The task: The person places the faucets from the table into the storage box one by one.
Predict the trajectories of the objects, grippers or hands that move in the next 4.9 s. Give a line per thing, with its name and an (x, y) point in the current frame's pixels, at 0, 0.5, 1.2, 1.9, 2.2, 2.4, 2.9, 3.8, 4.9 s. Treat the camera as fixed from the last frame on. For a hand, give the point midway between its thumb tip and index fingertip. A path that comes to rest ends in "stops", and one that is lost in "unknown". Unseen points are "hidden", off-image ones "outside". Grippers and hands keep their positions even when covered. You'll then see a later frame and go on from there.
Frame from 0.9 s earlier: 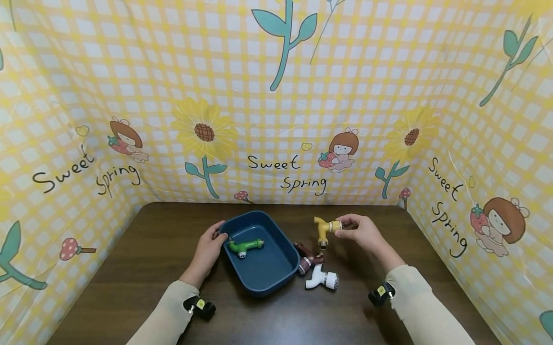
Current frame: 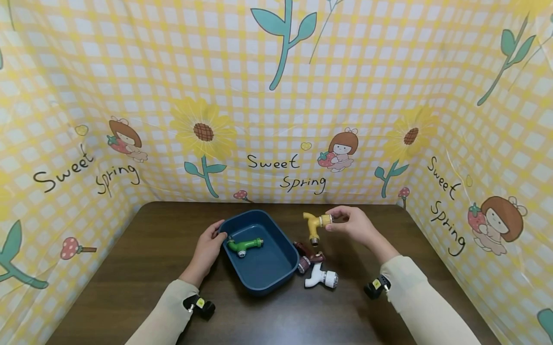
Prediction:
yellow faucet: (314, 223) (309, 220) (297, 218) (286, 216) (281, 216) (278, 215) (272, 216) (261, 218) (252, 221)
right hand: (316, 220) (311, 215) (299, 213) (287, 210) (282, 210) (280, 209) (272, 209) (261, 211) (252, 215)

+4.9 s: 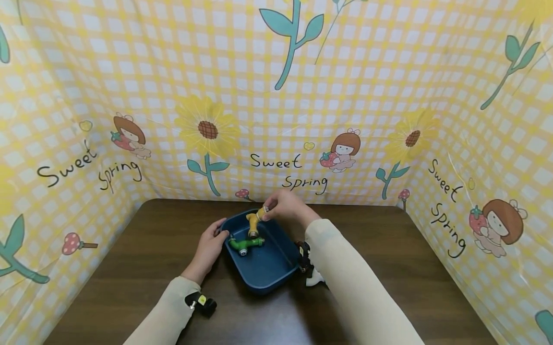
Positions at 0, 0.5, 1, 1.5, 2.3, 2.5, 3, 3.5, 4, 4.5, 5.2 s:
yellow faucet: (254, 219) (252, 222) (253, 223) (253, 225) (250, 227) (250, 227) (250, 228) (249, 229) (249, 229) (250, 230) (254, 231)

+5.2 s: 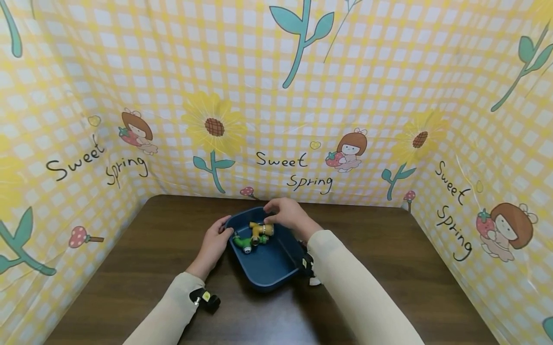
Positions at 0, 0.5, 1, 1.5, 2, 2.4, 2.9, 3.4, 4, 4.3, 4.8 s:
right hand: (256, 215) (258, 215) (267, 215) (274, 218) (281, 223) (288, 226) (297, 230) (304, 236) (310, 246) (312, 250) (317, 258)

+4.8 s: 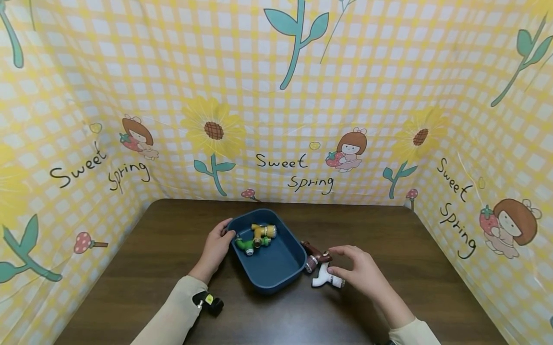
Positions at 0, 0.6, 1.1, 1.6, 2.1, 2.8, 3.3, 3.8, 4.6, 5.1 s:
white faucet: (326, 277) (326, 277) (326, 277) (326, 277) (326, 277) (326, 276) (329, 277) (333, 275) (338, 267) (342, 264)
right hand: (319, 259) (322, 265) (324, 270) (325, 272) (327, 275) (327, 277) (329, 277) (334, 273) (339, 266) (344, 262)

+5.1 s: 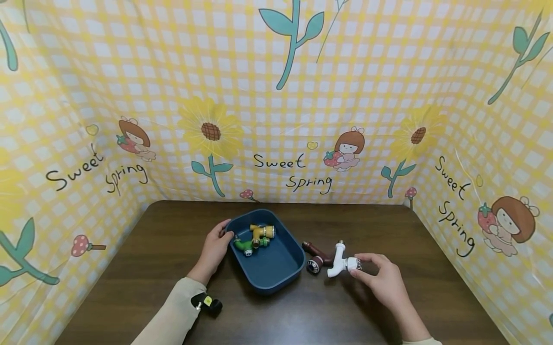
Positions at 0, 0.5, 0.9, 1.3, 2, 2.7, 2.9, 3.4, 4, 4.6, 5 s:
white faucet: (340, 264) (338, 260) (334, 255) (330, 250) (318, 244) (306, 243) (302, 243) (293, 240) (285, 236) (283, 239) (281, 242)
right hand: (342, 262) (340, 258) (337, 253) (333, 247) (321, 241) (309, 238) (306, 236) (297, 232) (288, 228) (284, 231) (282, 233)

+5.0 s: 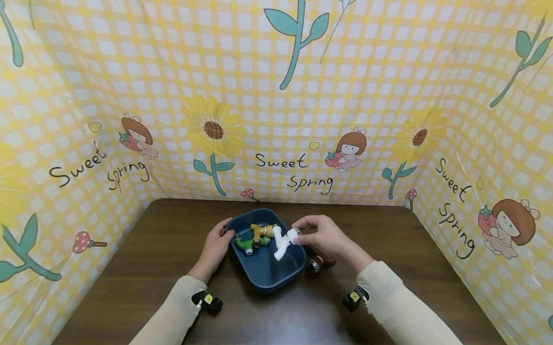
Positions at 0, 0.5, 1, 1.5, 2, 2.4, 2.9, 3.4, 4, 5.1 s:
white faucet: (283, 241) (277, 246) (271, 251) (267, 254) (264, 259) (262, 262) (259, 264) (258, 266) stops
right hand: (283, 233) (277, 236) (271, 239) (266, 242) (262, 245) (260, 246) (256, 250) (254, 252) (252, 255) (255, 259)

